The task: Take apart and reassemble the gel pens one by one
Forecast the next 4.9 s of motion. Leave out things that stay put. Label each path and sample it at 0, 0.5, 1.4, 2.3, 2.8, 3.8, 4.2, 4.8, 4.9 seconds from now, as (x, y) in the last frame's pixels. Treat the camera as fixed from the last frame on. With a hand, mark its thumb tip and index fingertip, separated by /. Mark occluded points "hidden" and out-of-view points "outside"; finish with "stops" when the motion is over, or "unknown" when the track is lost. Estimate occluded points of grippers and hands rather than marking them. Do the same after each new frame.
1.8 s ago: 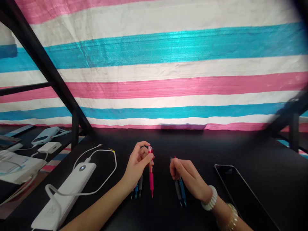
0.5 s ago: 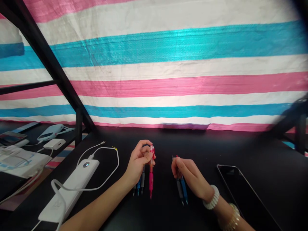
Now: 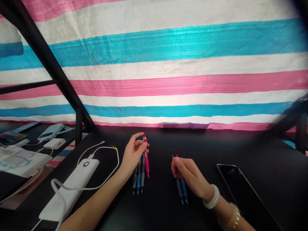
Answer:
pink gel pen: (146, 158) (146, 170) (149, 172) stops
gray gel pen: (178, 180) (178, 180) (178, 180) (165, 185) (165, 170) (164, 156) (161, 152) stops
left hand: (148, 143)/(144, 135) (152, 156)/(154, 148) (169, 187)/(183, 179) (166, 190)/(170, 183) (168, 173)/(168, 172) (161, 158)/(161, 157) (158, 152)/(158, 152) (158, 151)/(158, 151) (158, 151)/(158, 149)
right hand: (174, 157)/(175, 176) (173, 158)/(174, 177) (186, 150)/(187, 151) (183, 152)/(185, 151) (177, 153)/(178, 162) (179, 148)/(183, 161) (181, 149)/(180, 154) (179, 148)/(180, 166) (177, 149)/(179, 166)

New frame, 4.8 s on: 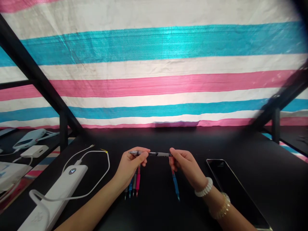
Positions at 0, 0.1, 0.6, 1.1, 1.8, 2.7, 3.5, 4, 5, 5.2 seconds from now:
right hand: (170, 148)/(171, 165) (168, 149)/(171, 166) (167, 153)/(171, 158) (163, 154)/(168, 164) (166, 151)/(170, 163) (166, 153)/(168, 160) (169, 156)/(171, 155) (178, 153)/(181, 153) stops

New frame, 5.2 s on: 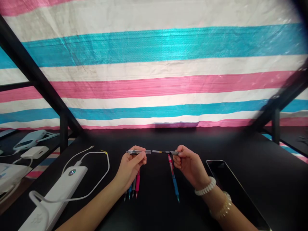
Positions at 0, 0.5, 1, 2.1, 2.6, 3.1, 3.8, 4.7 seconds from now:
gray gel pen: (154, 151) (153, 152) (152, 154) (149, 153) (149, 153) (148, 154) (148, 154) (143, 151)
left hand: (145, 152)/(145, 152) (145, 152)/(145, 152) (147, 153)/(146, 153) (148, 154)/(146, 153) (147, 154)/(146, 154) (148, 154)/(146, 154) (148, 154)/(148, 154) (139, 146)/(141, 145)
right hand: (179, 155)/(180, 153) (178, 155)/(180, 153) (172, 156)/(175, 154) (163, 158)/(164, 150) (164, 157)/(166, 156) (165, 157)/(166, 154) (166, 156)/(167, 166) (161, 159)/(168, 175)

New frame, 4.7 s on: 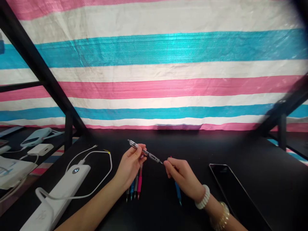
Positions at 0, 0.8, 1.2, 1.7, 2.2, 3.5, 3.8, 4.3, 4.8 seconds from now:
gray gel pen: (146, 152) (148, 156) (149, 155) (147, 161) (149, 165) (149, 167) (148, 169) (145, 170) (145, 172)
left hand: (143, 147)/(144, 146) (147, 151)/(147, 148) (145, 148)/(145, 140) (148, 149)/(143, 138) (149, 152)/(147, 141) (154, 157)/(149, 145) (153, 158)/(149, 146) (152, 158)/(148, 148) (150, 161)/(148, 150)
right hand: (164, 161)/(170, 177) (161, 169)/(165, 176) (161, 168)/(166, 178) (162, 165)/(166, 177) stops

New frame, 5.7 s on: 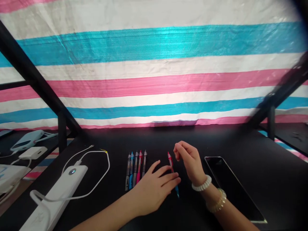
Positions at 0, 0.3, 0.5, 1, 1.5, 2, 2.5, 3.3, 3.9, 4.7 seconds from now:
gel pen with blue grip and pink top: (173, 173) (167, 182) (165, 177) (150, 158) (155, 150) stops
left hand: (169, 192)/(182, 181) (169, 186)/(175, 190) (165, 180)/(175, 182) (152, 161)/(159, 154) (148, 152)/(148, 150) (146, 149)/(146, 149) (146, 148)/(146, 149) (147, 151)/(147, 149) stops
right hand: (176, 143)/(176, 154) (173, 146)/(174, 156) (165, 152)/(167, 163) (163, 154)/(167, 168) (170, 147)/(169, 155) (175, 143)/(171, 153) (167, 148)/(169, 161) (169, 146)/(173, 158) (169, 147)/(172, 154) (170, 147)/(172, 153)

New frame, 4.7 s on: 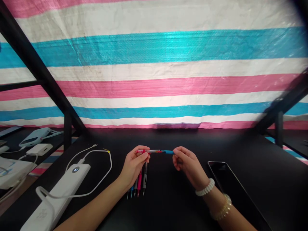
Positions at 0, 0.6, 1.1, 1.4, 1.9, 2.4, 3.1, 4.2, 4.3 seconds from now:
right hand: (173, 150)/(175, 156) (182, 151)/(184, 151) (185, 150)/(188, 153) (185, 151)/(188, 152) (183, 151)/(185, 151) (169, 152)/(173, 152) (169, 153)/(170, 153) (167, 155)/(168, 162) (168, 155)/(170, 164)

